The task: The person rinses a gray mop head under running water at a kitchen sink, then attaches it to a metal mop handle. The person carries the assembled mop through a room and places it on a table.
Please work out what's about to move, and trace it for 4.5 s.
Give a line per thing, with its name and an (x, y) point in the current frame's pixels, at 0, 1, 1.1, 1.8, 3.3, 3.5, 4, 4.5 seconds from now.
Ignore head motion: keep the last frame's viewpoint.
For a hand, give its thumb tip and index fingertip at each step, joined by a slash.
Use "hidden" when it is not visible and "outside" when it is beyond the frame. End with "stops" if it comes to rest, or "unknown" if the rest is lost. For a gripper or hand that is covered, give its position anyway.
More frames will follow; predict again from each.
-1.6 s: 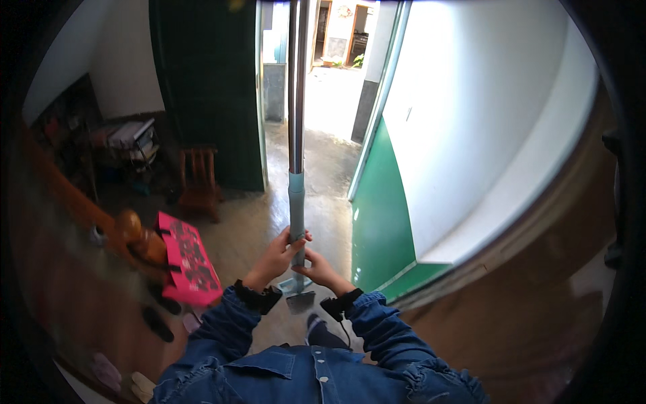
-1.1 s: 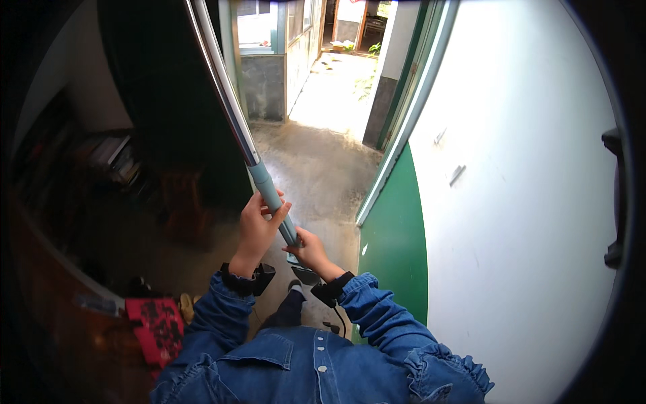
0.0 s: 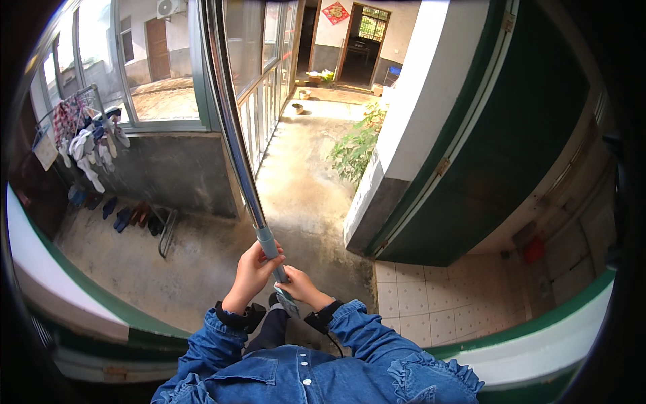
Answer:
flat mop with metal and light blue handle: (271, 250) (308, 95) (309, 94) (346, 78) (439, 82) (447, 93) (470, 105) (486, 108)
left hand: (282, 258)/(278, 246) (316, 88)/(314, 85) (316, 88)/(315, 85) (346, 72)/(347, 71) (436, 79)/(436, 79) (446, 86)/(446, 85) (469, 96)/(470, 97) (485, 101)/(485, 103)
right hand: (277, 286)/(277, 270) (307, 112)/(308, 108) (308, 110)/(309, 107) (342, 87)/(344, 85) (452, 99)/(454, 105) (463, 107)/(460, 109) (481, 120)/(480, 120) (498, 121)/(498, 122)

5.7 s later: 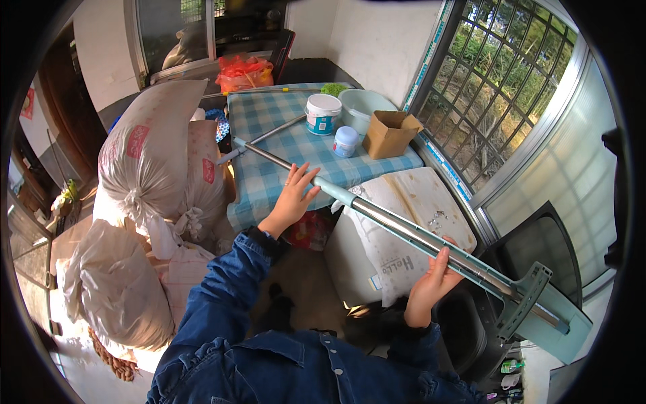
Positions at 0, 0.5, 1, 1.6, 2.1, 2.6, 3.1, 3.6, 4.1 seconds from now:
flat mop with metal and light blue handle: (335, 191) (321, 119) (303, 106) (282, 102) (279, 120) (282, 120) (281, 114) (282, 119) (279, 120)
left hand: (317, 190)/(318, 171) (295, 128)/(302, 113) (287, 129)/(283, 120) (273, 116)/(266, 119) (273, 129)/(266, 132) (278, 132)/(271, 134) (275, 122)/(271, 119) stops
right hand: (446, 251)/(455, 244) (436, 105)/(440, 101) (384, 68)/(385, 65) (301, 84)/(312, 81) (292, 111)/(299, 110) (299, 112)/(303, 113) (293, 102)/(301, 107) (294, 112)/(297, 112) (288, 114)/(297, 115)

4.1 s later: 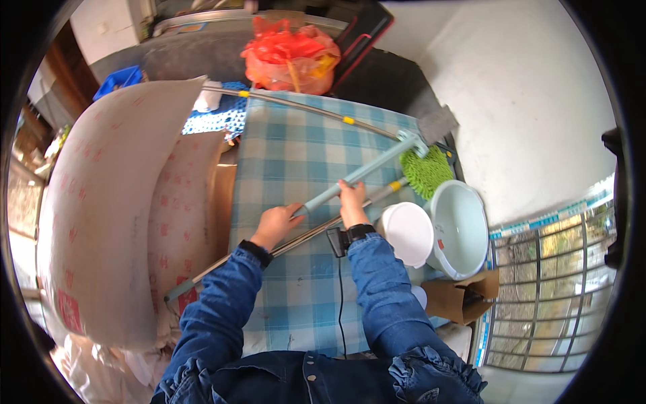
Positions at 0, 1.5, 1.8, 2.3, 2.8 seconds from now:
flat mop with metal and light blue handle: (319, 200) (308, 151) (313, 157) (304, 164) (308, 167)
left hand: (304, 217)/(300, 206) (284, 164)/(284, 156) (284, 177)/(284, 162) (265, 197)/(266, 173) (285, 226)/(285, 224)
right hand: (339, 180)/(353, 179) (319, 265)/(325, 249) (306, 250)/(313, 238) (290, 211)/(290, 204) (314, 257)/(307, 260)

